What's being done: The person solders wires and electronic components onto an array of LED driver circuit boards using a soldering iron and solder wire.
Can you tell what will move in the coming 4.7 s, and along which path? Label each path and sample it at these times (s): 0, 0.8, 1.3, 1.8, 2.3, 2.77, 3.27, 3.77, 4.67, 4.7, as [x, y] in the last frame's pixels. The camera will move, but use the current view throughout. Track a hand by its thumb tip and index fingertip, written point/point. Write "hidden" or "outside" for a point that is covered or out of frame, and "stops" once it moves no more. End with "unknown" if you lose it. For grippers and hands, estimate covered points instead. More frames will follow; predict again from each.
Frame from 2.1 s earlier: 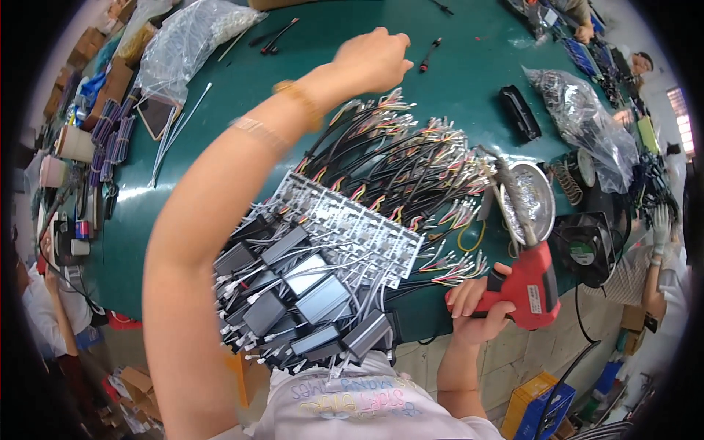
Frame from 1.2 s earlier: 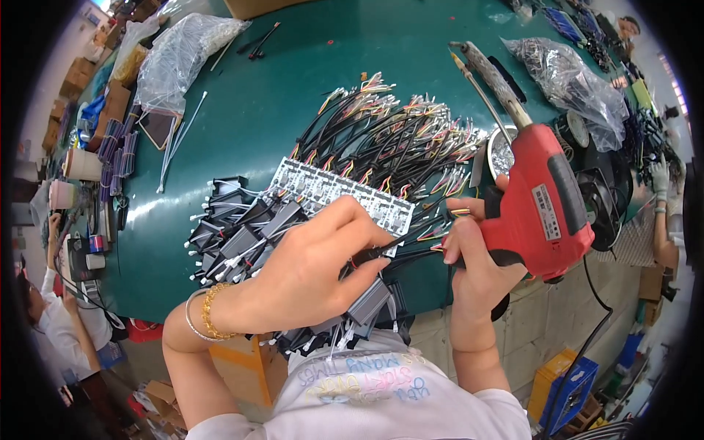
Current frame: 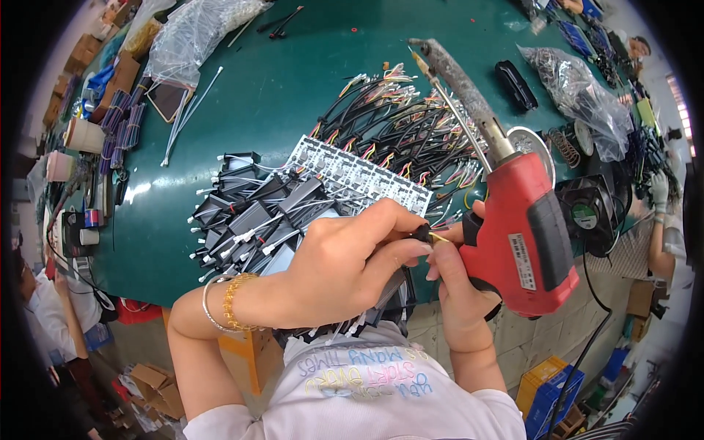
red soldering gun: [521, 229] [511, 227] [513, 240] [486, 254] [483, 257] [489, 257] [495, 259] [487, 260] [495, 263] [494, 263]
short black connector cable: [422, 233] [328, 182] [328, 193] [328, 196] [329, 196] [330, 197] [334, 192] stops
left hand: [415, 249]/[408, 230] [319, 192]/[311, 183] [321, 196]/[310, 194] [321, 203]/[308, 203] unknown
right hand: [437, 245]/[476, 195] [441, 258]/[457, 213] [484, 279]/[474, 224] [483, 304]/[460, 268] [461, 302]/[464, 277] [480, 309]/[449, 255] [490, 309]/[455, 253] [485, 309]/[451, 262] [485, 315]/[456, 258] [487, 313]/[456, 257]

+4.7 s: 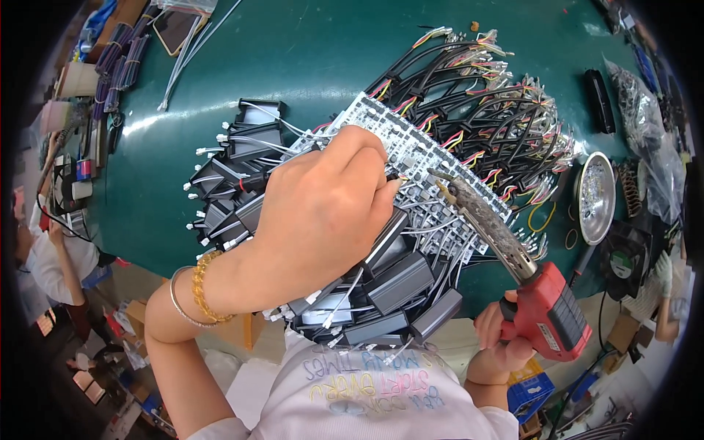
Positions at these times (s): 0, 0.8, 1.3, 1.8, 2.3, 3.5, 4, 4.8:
red soldering gun: [544, 306] [540, 303] [535, 304] [554, 301] [577, 314] [587, 234] [605, 292] [600, 305]
stack of wired circuit board panels: [416, 176] [416, 176] [416, 176] [416, 176] [416, 176] [418, 84] [459, 39] [473, 46]
left hand: [381, 189]/[367, 189] [385, 193]/[376, 199] [389, 195]/[376, 200] [390, 191]/[377, 195] [361, 128]/[343, 92] [393, 19]/[362, 24] outside [334, 273]/[329, 263]
right hand: [523, 360]/[505, 281] [519, 357]/[499, 287] [516, 356]/[498, 298] [534, 350]/[514, 280] [559, 338]/[552, 287] [577, 254]/[561, 192] [591, 306]/[602, 244] [585, 311]/[600, 254]

